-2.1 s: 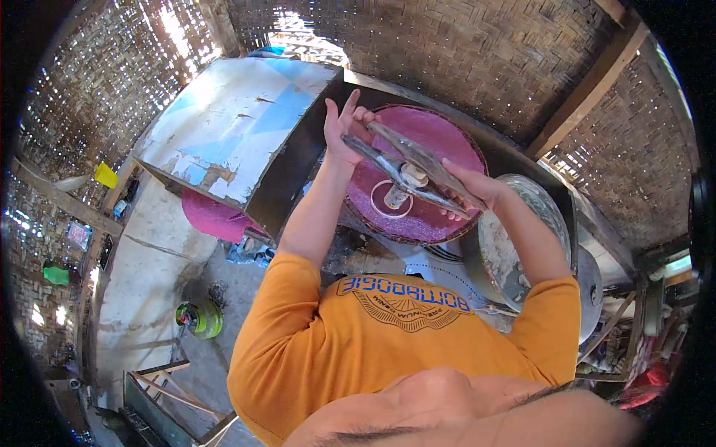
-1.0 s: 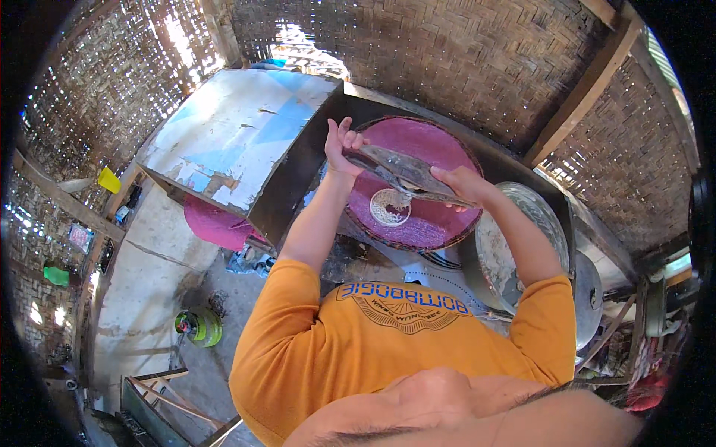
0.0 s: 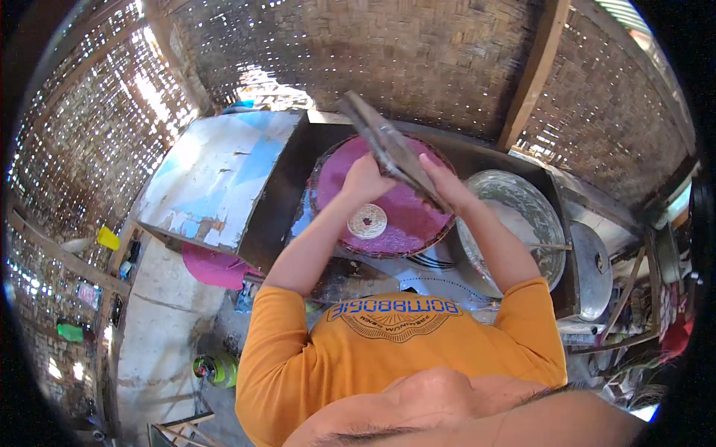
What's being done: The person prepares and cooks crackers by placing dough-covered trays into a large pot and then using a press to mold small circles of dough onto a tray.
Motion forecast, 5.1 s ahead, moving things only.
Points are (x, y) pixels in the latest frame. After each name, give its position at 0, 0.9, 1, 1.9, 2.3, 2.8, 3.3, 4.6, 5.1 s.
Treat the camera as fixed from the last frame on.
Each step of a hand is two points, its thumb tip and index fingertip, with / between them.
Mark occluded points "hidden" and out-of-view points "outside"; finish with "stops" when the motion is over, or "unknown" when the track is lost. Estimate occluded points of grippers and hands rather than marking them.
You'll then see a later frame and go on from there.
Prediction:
wooden press half with metal barrel: (386, 160) (499, 185) (502, 179) (495, 160) (494, 161) (498, 165) (496, 182) (511, 175) (524, 180)
wooden press half with white plunger: (401, 153) (549, 195) (551, 193) (520, 185) (520, 187) (522, 190) (515, 204) (506, 220) (511, 219)
long wooden spatula: (545, 247) (545, 247) (545, 247) (531, 221) (518, 236) (525, 255) (529, 263) (597, 164) (589, 166)
left hand: (393, 171)/(387, 163) (517, 189)/(519, 175) (520, 185)/(522, 172) (508, 179)/(507, 164) (507, 183)/(504, 169) (510, 186)/(509, 170) (502, 186)/(504, 176) (517, 181)/(520, 171) (529, 188)/(528, 175)
right hand: (424, 155)/(414, 186) (583, 203)/(587, 205) (575, 206)/(577, 206) (545, 226)/(539, 223) (529, 236)/(524, 235) (537, 251)/(533, 250) (543, 261)/(541, 260) (595, 173)/(596, 165) (570, 177)/(575, 174)

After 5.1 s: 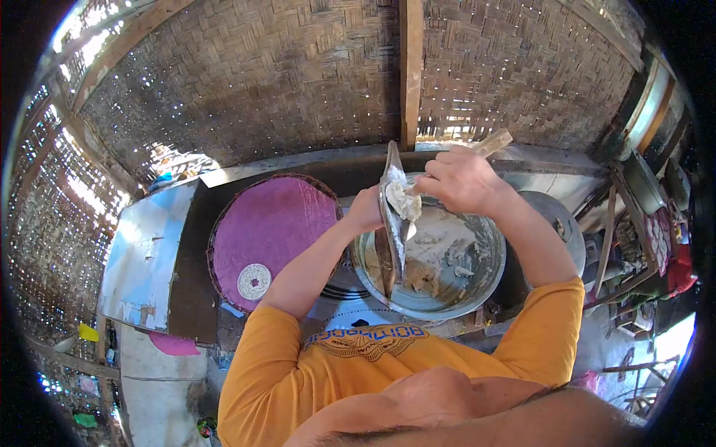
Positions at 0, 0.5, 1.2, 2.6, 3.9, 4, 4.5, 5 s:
wooden press half with metal barrel: (394, 205) (395, 199) (366, 182) (372, 190) (314, 205) (272, 213) (202, 288) (214, 313)
wooden press half with white plunger: (385, 259) (389, 251) (387, 242) (394, 247) (364, 262) (338, 270) (260, 304) (230, 291)
long wooden spatula: (459, 167) (477, 162) (452, 178) (435, 189) (449, 235) (452, 243) (433, 308) (433, 308)
left hand: (401, 214)/(400, 196) (403, 206)/(401, 190) (376, 184)/(382, 173) (383, 200)/(383, 184) (344, 210)/(339, 198) (306, 221)/(302, 208) (211, 285)/(214, 248) (225, 334)/(218, 298)
right hand: (436, 192)/(440, 185) (470, 174)/(469, 163) (467, 184)/(474, 169) (439, 203)/(445, 197) (454, 245)/(454, 238) (457, 256)/(466, 251) (314, 308)/(255, 307) (231, 285)/(230, 287)

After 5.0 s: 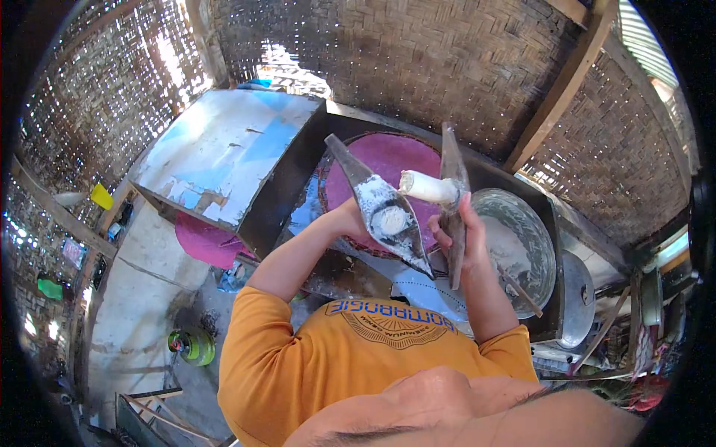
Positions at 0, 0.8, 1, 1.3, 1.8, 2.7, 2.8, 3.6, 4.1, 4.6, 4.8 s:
wooden press half with metal barrel: (386, 216) (372, 173) (367, 163) (352, 172) (364, 179) (350, 154) (321, 156) (295, 175) (295, 194) (294, 170) (294, 162)
wooden press half with white plunger: (453, 199) (385, 151) (392, 151) (388, 152) (384, 165) (365, 137) (341, 154) (268, 171) (297, 164) (298, 160) (314, 153)
white ring mold: (370, 215) (370, 215) (370, 215) (370, 215) (370, 215) (370, 215) (370, 215) (354, 186) (355, 190) stops
left hand: (386, 241)/(402, 202) (377, 200)/(382, 169) (368, 187)/(378, 151) (323, 132)/(343, 76) (318, 123)/(343, 116) (360, 169)/(359, 148) (343, 168)/(338, 146) (261, 158)/(290, 153) (296, 162)/(300, 149) (293, 159)/(302, 149) (307, 162)/(306, 149)
right hand: (474, 193)/(443, 196) (386, 201)/(393, 149) (412, 201)/(398, 182) (435, 193)/(393, 211) (414, 182)/(404, 200) (392, 153)/(381, 156) (379, 162)/(374, 163) (361, 162)/(367, 164) (363, 162)/(370, 164) (363, 169)/(369, 169) (353, 159)/(354, 156)

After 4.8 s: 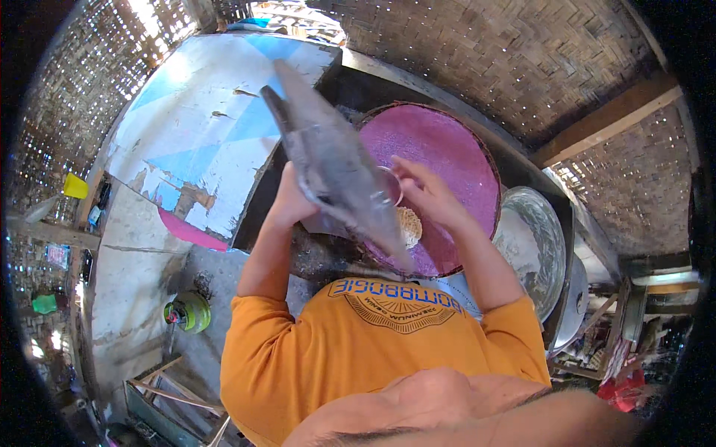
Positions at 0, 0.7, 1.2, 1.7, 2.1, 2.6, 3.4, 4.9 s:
wooden press half with metal barrel: (313, 179) (389, 182) (374, 177) (386, 173) (375, 180) (383, 173) (306, 176) (394, 133)
wooden press half with white plunger: (345, 168) (425, 162) (402, 163) (412, 167) (396, 175) (409, 173) (277, 175) (415, 127)
white ring mold: (387, 187) (387, 187) (387, 187) (387, 187) (387, 187) (387, 187) (380, 183) (382, 146)
left hand: (334, 182)/(332, 157) (308, 80)/(359, 77) (289, 84)/(330, 79) (314, 86)/(347, 87) (294, 92)/(329, 95) (313, 91)/(355, 89) (268, 166)/(287, 155) (318, 47)/(364, 43)
right hand: (402, 184)/(400, 171) (457, 171)/(426, 211) (433, 170)/(414, 200) (441, 177)/(437, 204) (423, 189)/(424, 216) (448, 190)/(444, 218) (403, 175)/(406, 173) (446, 137)/(429, 166)

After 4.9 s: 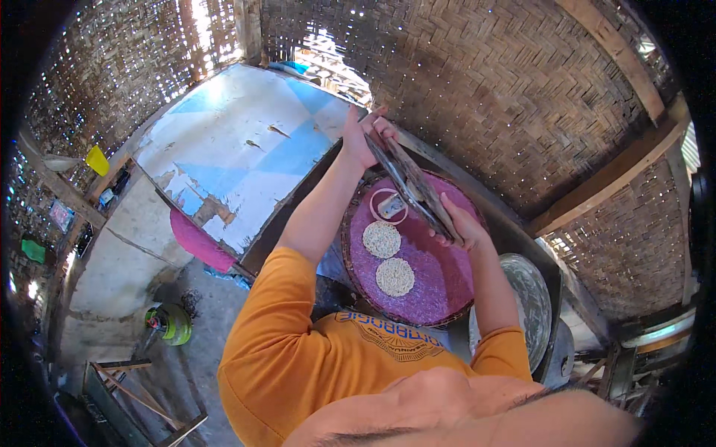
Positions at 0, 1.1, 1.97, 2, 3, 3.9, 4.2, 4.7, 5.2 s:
wooden press half with metal barrel: (403, 188) (397, 180) (491, 221) (505, 230) (555, 323) (561, 292) (550, 288) (547, 299) (551, 281)
wooden press half with white plunger: (421, 184) (407, 174) (510, 236) (520, 246) (586, 344) (560, 313) (546, 314) (546, 319) (544, 326)
long wooden spatula: hidden hidden (515, 355) (515, 355) (515, 355) (526, 338) (519, 350) (579, 320) (535, 318)
left hand: (353, 106)/(389, 109) (379, 130)/(398, 144) (497, 251)/(497, 227) (506, 262)/(504, 241) (561, 328)/(563, 323) (563, 305)/(554, 289) (551, 299)/(544, 285) (545, 310)/(551, 294) (547, 300)/(555, 291)
right hand: (444, 195)/(428, 219) (431, 197)/(424, 219) (519, 272)/(501, 271) (526, 279)/(513, 277) (597, 359)/(600, 360) (530, 341)/(526, 337) (530, 353)/(526, 349) (589, 336)/(586, 327) (542, 326)/(542, 322)

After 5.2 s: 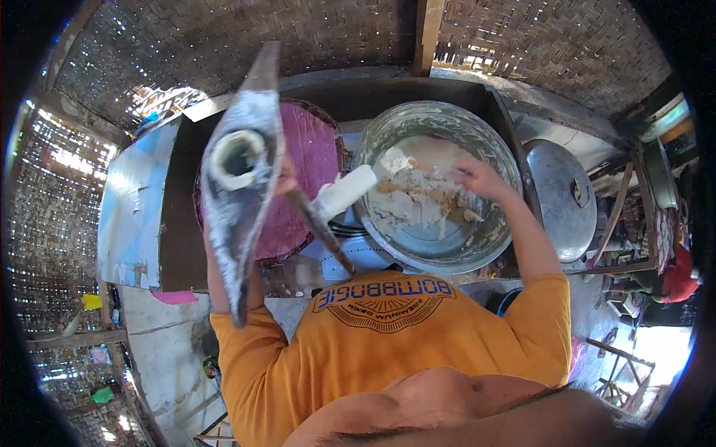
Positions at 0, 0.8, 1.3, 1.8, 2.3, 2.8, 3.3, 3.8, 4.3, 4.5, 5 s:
wooden press half with metal barrel: (243, 168) (193, 193) (335, 173) (382, 188) (349, 170) (376, 176) (350, 171) (348, 166) (370, 167) (369, 166) (327, 163)
wooden press half with white plunger: (318, 221) (286, 220) (360, 200) (358, 244) (352, 247) (356, 240) (348, 246) (343, 245) (351, 239) (351, 239) (345, 239)
long wooden spatula: (447, 171) (429, 214) (466, 197) (487, 144) (493, 138) (477, 136) (480, 131) (465, 121) (469, 121) (458, 122) (447, 132)
left hand: (289, 184)/(281, 165) (246, 203)/(224, 189) (345, 189)/(345, 163) (388, 192)/(389, 167) (375, 174)/(381, 150) (391, 179)/(396, 158) (368, 177)/(375, 153) (365, 176)/(368, 152) (379, 174)/(379, 150) (377, 171)/(375, 149) (353, 180)/(359, 141)
right hand: (455, 179)/(453, 174) (437, 219)/(425, 208) (482, 205)/(469, 206) (484, 163)/(479, 149) (500, 151)/(508, 149) (447, 168)/(448, 163) (491, 150)/(499, 135) (465, 141)/(469, 132) (439, 151)/(437, 144) (418, 160)/(421, 152) (459, 142)/(462, 127)

